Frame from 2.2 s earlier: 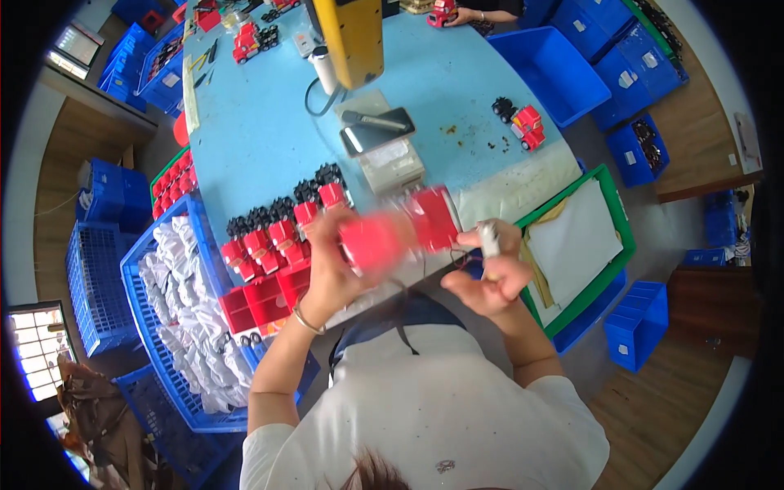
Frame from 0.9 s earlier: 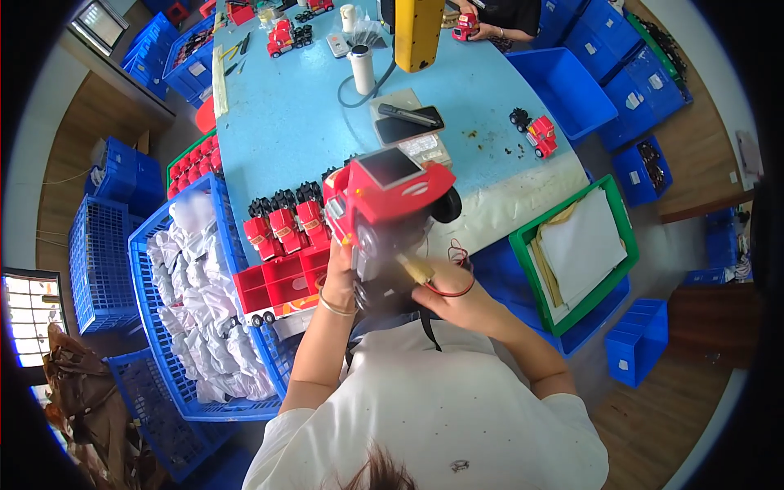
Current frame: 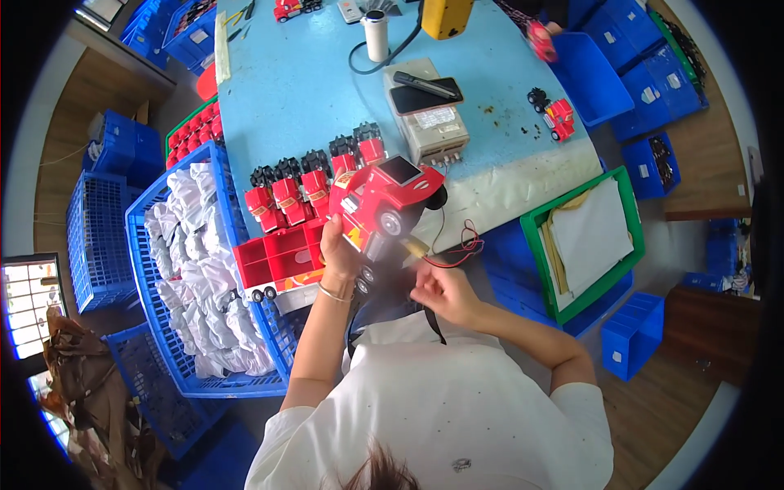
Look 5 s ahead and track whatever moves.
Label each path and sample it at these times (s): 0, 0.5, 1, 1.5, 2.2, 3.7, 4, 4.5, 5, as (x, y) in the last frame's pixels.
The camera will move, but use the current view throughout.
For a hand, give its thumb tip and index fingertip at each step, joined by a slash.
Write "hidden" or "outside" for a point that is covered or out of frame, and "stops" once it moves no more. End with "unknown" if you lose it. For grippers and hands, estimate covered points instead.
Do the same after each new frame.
red toy truck cab: (380, 214) (292, 240) (268, 249) (265, 255) (265, 255) (462, 210) (545, 228) (612, 314) (567, 288)
test connector with red and black wires: (416, 249) (433, 218) (423, 224) hidden hidden hidden hidden hidden hidden
yellow tape roll: hidden (336, 250) (339, 252) (357, 229) (375, 226) (337, 244) stops
left hand: (338, 213)/(346, 182) (273, 241)/(266, 233) (281, 259)/(255, 249) (351, 243)/(359, 236) (351, 212)/(356, 214) (450, 270)/(445, 243) (515, 282)/(519, 258) (576, 324)/(594, 305) (579, 298)/(595, 281)
right hand: (412, 296)/(405, 287) (427, 221)/(430, 221) (352, 261)/(345, 250) (360, 228)/(354, 219) (379, 218)/(382, 218) (466, 221)/(482, 206) (555, 234)/(571, 220) (607, 315)/(607, 318) (566, 290)/(565, 293)

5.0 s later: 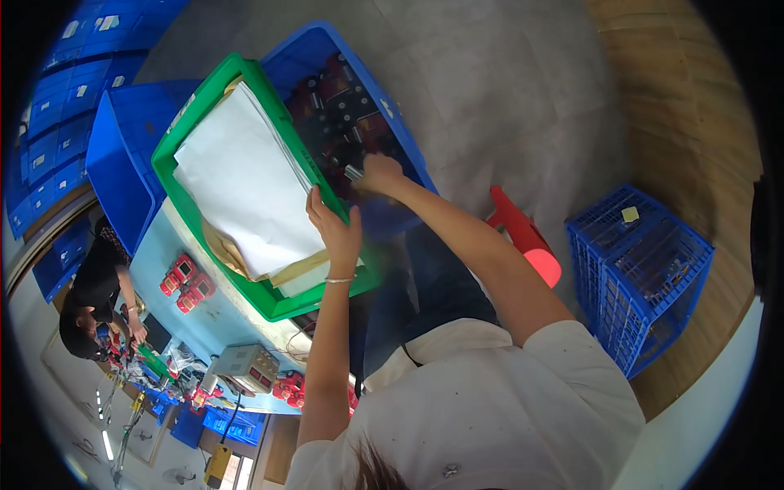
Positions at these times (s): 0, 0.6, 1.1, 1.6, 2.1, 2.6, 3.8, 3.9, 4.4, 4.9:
red toy truck cab: (194, 293) (194, 293) (194, 293) (209, 336) (294, 448) (296, 445) (296, 444) (293, 436) (298, 368) (321, 351)
left hand: (354, 211)/(319, 188) (310, 251)/(279, 237) (193, 305)/(173, 293) (216, 341)/(200, 343) (296, 458)/(291, 448) (300, 449)/(287, 445) (301, 455)/(288, 436) (296, 441)/(286, 421) (291, 392)/(282, 383) (308, 372)/(295, 373)
right hand: (358, 185)/(368, 165) (319, 164)/(315, 153) (361, 156)/(350, 144) (320, 277)/(313, 272) (308, 337)/(300, 331) (300, 466)/(293, 465) (338, 454)/(333, 454) (324, 446)/(320, 446) (320, 378)/(318, 376) (343, 361)/(333, 364)

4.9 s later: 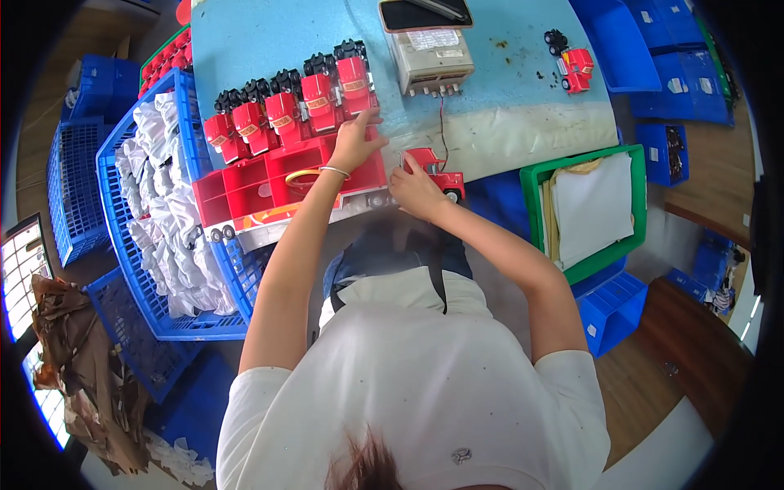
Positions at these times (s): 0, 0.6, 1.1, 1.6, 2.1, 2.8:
red toy truck cab: (425, 179) (441, 173) (413, 126) (392, 118) (372, 106) (293, 6)
test connector with red and black wires: hidden hidden (438, 134) (424, 135) (487, 126) (594, 69)
left hand: (384, 140)/(376, 110) (384, 137)/(375, 110) (356, 181)/(406, 173) (328, 201)/(379, 156) (394, 217)/(370, 138) (298, 14)/(274, 7)
right hand: (401, 205)/(398, 189) (422, 200)/(420, 185) (442, 208)/(447, 200) (423, 196)/(417, 188) (467, 159)/(468, 115) (581, 64)/(594, 60)

